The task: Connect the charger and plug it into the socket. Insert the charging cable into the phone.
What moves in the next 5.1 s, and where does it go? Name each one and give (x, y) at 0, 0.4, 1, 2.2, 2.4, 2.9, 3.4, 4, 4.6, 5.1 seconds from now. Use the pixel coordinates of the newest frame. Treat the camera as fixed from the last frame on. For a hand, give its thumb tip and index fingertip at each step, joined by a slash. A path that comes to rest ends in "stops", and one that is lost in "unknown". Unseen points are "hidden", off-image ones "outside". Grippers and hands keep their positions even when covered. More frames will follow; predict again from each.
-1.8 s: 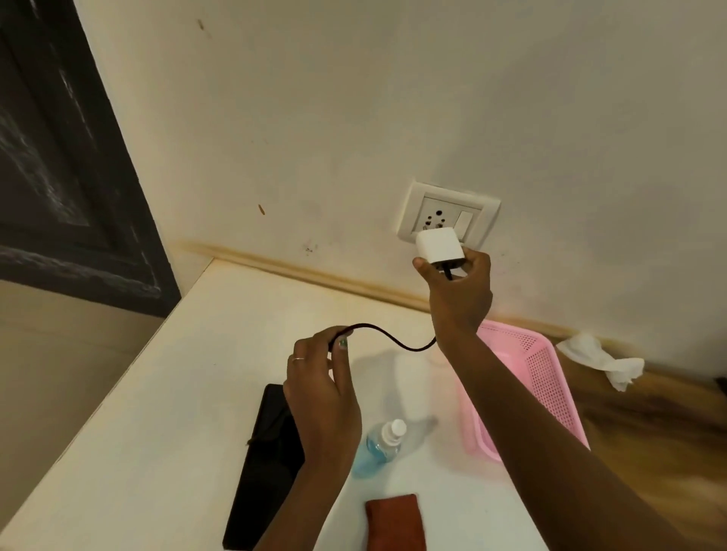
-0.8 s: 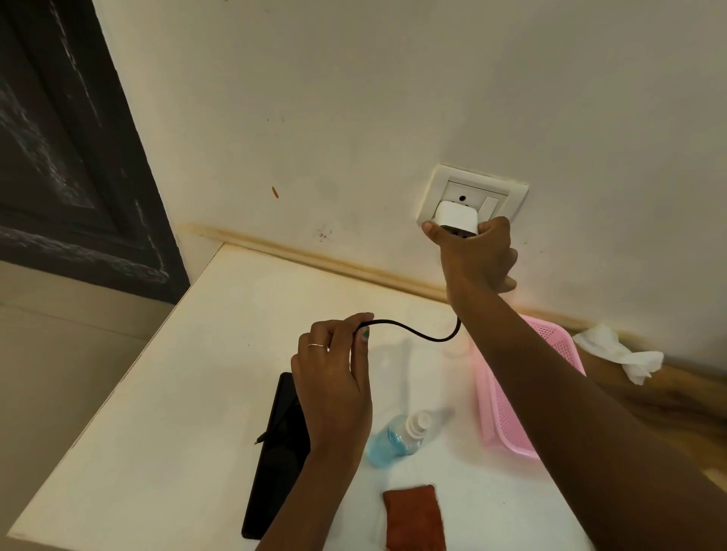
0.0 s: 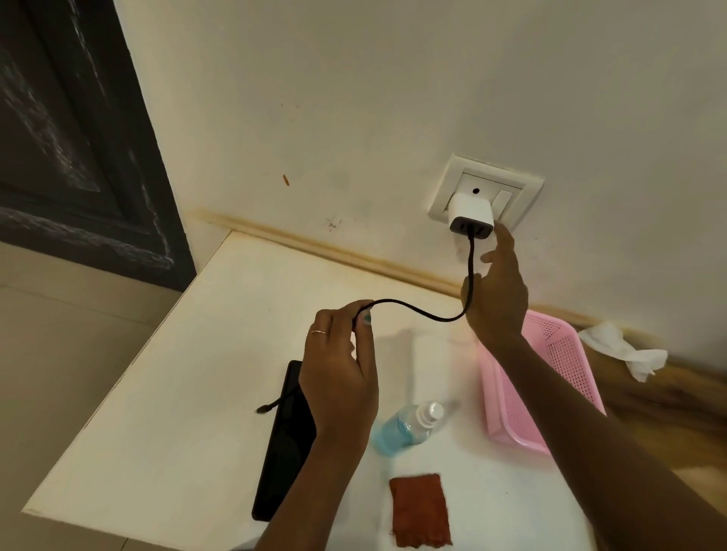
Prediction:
black charging cable: (403, 303) (389, 304) (448, 381) (406, 391) (391, 394) (391, 358) (379, 345) (356, 314) (371, 340) (345, 323)
black smartphone: (286, 443) (286, 443) (286, 443) (286, 443) (286, 443) (286, 443) (291, 456) (302, 433) (246, 413) (228, 412)
left hand: (356, 313)/(366, 302) (364, 348)/(395, 360) (434, 466)/(464, 458) (296, 531)/outside (262, 528)/outside (270, 454)/(258, 434) (254, 451)/(274, 462) (274, 419)/(331, 411) (221, 399)/(275, 376) (202, 388)/(255, 377)
right hand: (481, 281)/(500, 224) (464, 275)/(497, 226) (442, 274)/(493, 233) (312, 496)/(297, 483) (300, 536)/(282, 525) (347, 493)/(346, 456) (343, 474)/(328, 484) (355, 435)/(339, 434) (324, 479)/(320, 509) (286, 534)/(298, 513)

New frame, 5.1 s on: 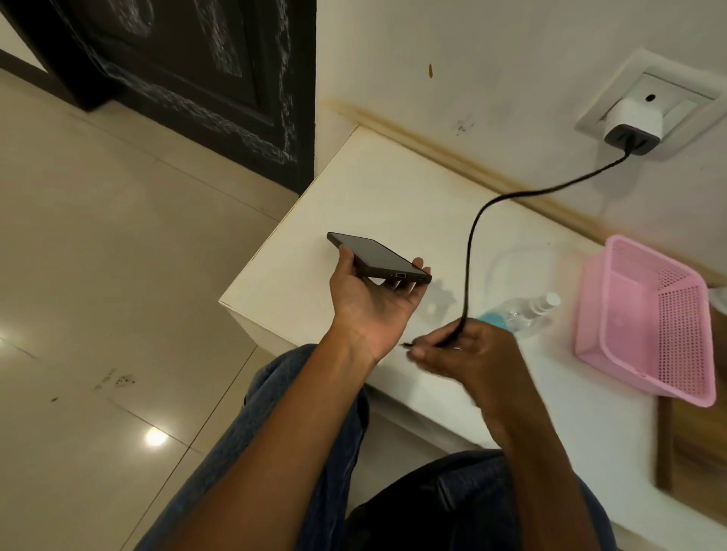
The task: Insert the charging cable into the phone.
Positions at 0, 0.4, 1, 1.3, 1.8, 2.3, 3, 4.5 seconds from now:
black charging cable: (494, 201) (504, 194) (504, 208) (514, 217) (516, 219) (523, 216) (518, 211) (493, 206)
black smartphone: (378, 258) (371, 258) (367, 260) (374, 262) (375, 261) (381, 269) (381, 267) (392, 266)
left hand: (354, 239)/(392, 243) (361, 239)/(395, 245) (365, 237)/(400, 245) (364, 242)/(400, 251) (364, 243)/(397, 250) (366, 249)/(407, 257) (371, 245)/(414, 256) (391, 244)/(429, 251)
right hand: (413, 353)/(422, 344) (424, 300)/(434, 281) (418, 302)/(421, 287) (415, 305)/(415, 293) (417, 308)/(417, 297) (424, 303)/(422, 291) (428, 300)/(426, 284) (443, 295)/(427, 297)

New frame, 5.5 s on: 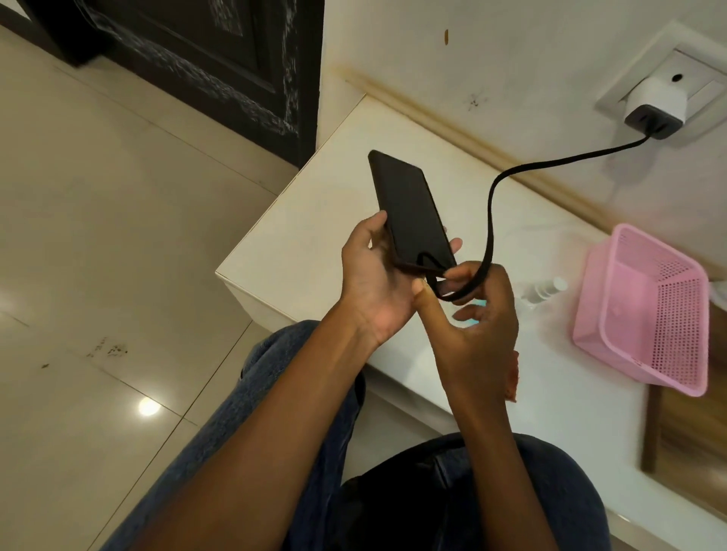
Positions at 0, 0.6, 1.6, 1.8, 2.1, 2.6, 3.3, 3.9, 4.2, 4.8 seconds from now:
black charging cable: (502, 175) (524, 201) (506, 189) (506, 189) (506, 189) (510, 208) (500, 192) stops
black smartphone: (411, 211) (403, 207) (423, 221) stops
left hand: (391, 217)/(430, 214) (362, 204)/(430, 208) (386, 216)/(446, 217) stops
right hand: (420, 276)/(442, 273) (424, 281)/(411, 322) (655, 121)/(666, 128) (618, 110)/(667, 114) (595, 108)/(685, 116) (666, 143)/(665, 139) (637, 217)/(659, 139) (579, 206)/(645, 140) (580, 206)/(640, 141) (574, 212)/(639, 140)

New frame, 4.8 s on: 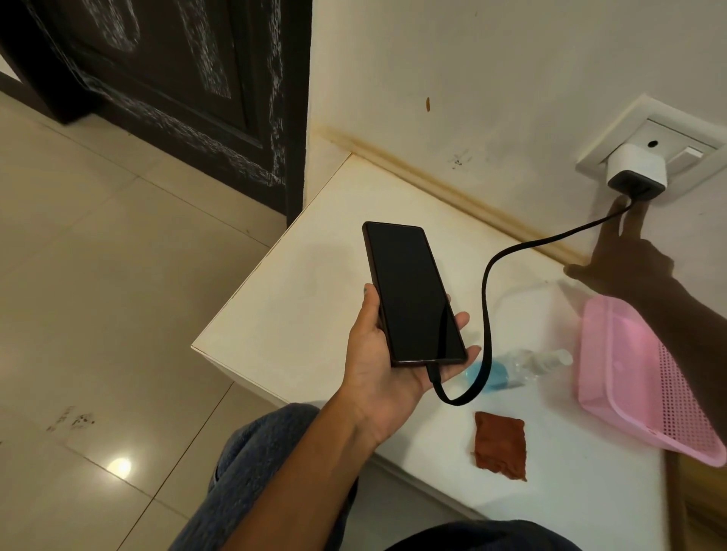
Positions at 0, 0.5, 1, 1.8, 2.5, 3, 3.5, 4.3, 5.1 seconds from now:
black charging cable: (493, 260) (493, 260) (493, 260) (489, 259) (604, 314) (646, 337) (631, 335) (634, 315) (645, 334)
black smartphone: (413, 293) (413, 294) (411, 294) (411, 284) (386, 281) (390, 265) (415, 272) (423, 274) (426, 276)
left hand: (378, 285)/(442, 288) (378, 286)/(441, 288) (378, 286)/(441, 288) (377, 284)/(430, 278) (356, 285)/(410, 275) (382, 272)/(399, 261) (415, 282)/(409, 267) (452, 300)/(413, 285) (460, 306)/(419, 286)
right hand: (565, 267)/(620, 197) (580, 280)/(622, 216) (597, 270)/(599, 265) (474, 280)/(497, 270) (652, 256)/(651, 257) (706, 311)/(713, 309) (667, 320)/(672, 318) (658, 308)/(671, 305) (629, 358)/(649, 344)

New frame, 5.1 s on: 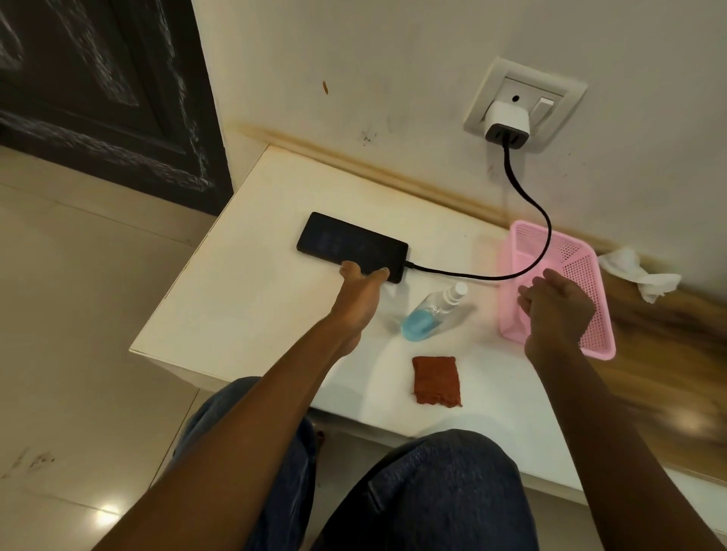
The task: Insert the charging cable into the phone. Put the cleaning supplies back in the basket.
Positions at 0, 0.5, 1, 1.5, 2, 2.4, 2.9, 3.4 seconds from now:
rust-red cleaning cloth: (436, 381) (436, 381) (440, 385) (575, 314) (532, 310) (537, 311) (546, 314) (546, 314)
clear spray bottle with blue liquid: (433, 311) (433, 311) (433, 311) (433, 311) (433, 311) (433, 311) (446, 309) (586, 258)
left hand: (382, 266)/(347, 257) (427, 336)/(412, 287) (434, 334)/(415, 307) (445, 336)/(422, 310) (445, 335)/(420, 310) (446, 334)/(422, 310) (450, 337)/(421, 309) (442, 332)/(423, 298)
right hand: (526, 284)/(542, 270) (442, 364)/(453, 347) (449, 376)/(459, 375) (591, 313)/(601, 305) (557, 305)/(553, 291) (528, 305)/(523, 296) (451, 315)/(474, 292) (574, 258)/(615, 254)

